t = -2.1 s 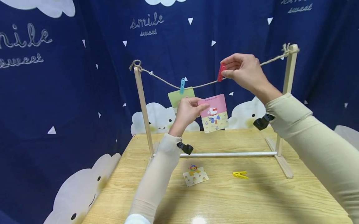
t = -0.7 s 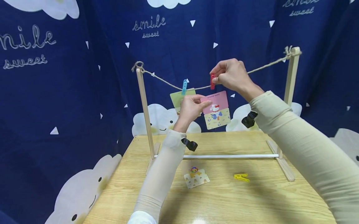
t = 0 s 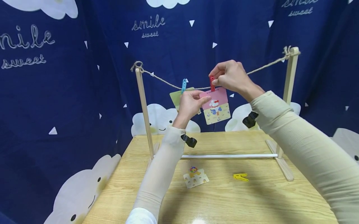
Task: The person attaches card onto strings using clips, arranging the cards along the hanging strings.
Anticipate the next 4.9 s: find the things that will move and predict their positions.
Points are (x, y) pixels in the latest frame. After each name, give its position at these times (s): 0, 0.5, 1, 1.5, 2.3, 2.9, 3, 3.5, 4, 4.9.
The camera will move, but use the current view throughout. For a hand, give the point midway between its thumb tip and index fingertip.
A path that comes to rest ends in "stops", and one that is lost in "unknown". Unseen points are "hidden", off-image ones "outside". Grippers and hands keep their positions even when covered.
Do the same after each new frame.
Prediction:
left hand: (211, 97) (212, 96) (211, 96) (204, 96) (200, 106) (199, 123) (198, 124) (198, 132) (192, 143) (189, 160)
right hand: (214, 79) (213, 79) (213, 79) (213, 79) (213, 77) (219, 85) (220, 87) (224, 105) (233, 130) (247, 155)

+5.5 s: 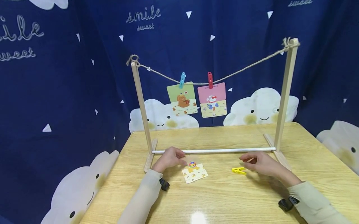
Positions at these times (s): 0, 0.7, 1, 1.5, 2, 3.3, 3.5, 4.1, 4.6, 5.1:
tan cartoon card: (194, 169) (194, 169) (194, 169) (194, 170) (194, 170) (194, 171) (196, 170) (198, 169) (199, 167) (200, 164)
left hand: (188, 159) (188, 160) (189, 161) (188, 162) (188, 161) (189, 159) (190, 158) (191, 156) (193, 153) (195, 150)
right hand: (242, 162) (243, 168) (243, 169) (243, 170) (243, 171) (244, 170) (244, 169) stops

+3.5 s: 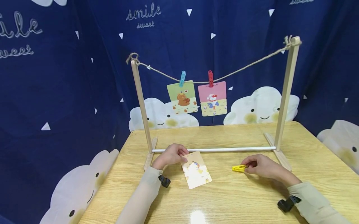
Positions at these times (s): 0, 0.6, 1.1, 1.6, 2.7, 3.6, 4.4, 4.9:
tan cartoon card: (196, 169) (198, 168) (199, 166) (200, 163) (201, 160) (201, 158) (202, 157) (205, 152)
yellow clothespin: (240, 169) (239, 168) (240, 167) (240, 167) (239, 163) (245, 147) (248, 141) (250, 134)
left hand: (190, 157) (191, 156) (193, 152) (195, 149) (197, 148) (197, 147) (198, 146) (201, 140)
right hand: (244, 168) (244, 168) (244, 167) (244, 166) (243, 163) (249, 146) (254, 139) (256, 132)

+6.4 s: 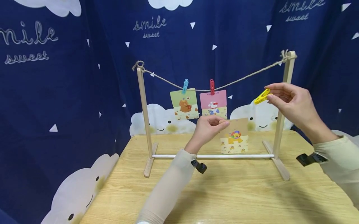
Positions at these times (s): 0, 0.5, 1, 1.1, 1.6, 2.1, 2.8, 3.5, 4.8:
tan cartoon card: (234, 136) (245, 127) (249, 117) (249, 115) (251, 107) (248, 105) (247, 103) (246, 101) (245, 100)
yellow clothespin: (261, 96) (256, 81) (252, 70) (250, 68) (247, 66) (245, 70) (247, 74) (246, 78) (245, 80)
left hand: (230, 123) (239, 114) (243, 105) (244, 103) (246, 94) (244, 92) (243, 92) (242, 89) (239, 90)
right hand: (267, 93) (261, 77) (256, 64) (255, 62) (252, 59) (249, 62) (251, 67) (249, 71) (246, 74)

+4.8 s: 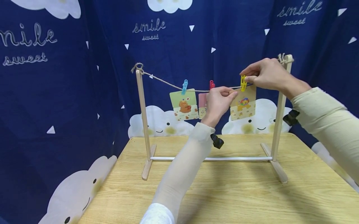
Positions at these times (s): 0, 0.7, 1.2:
left hand: (237, 92) (231, 95) (222, 97)

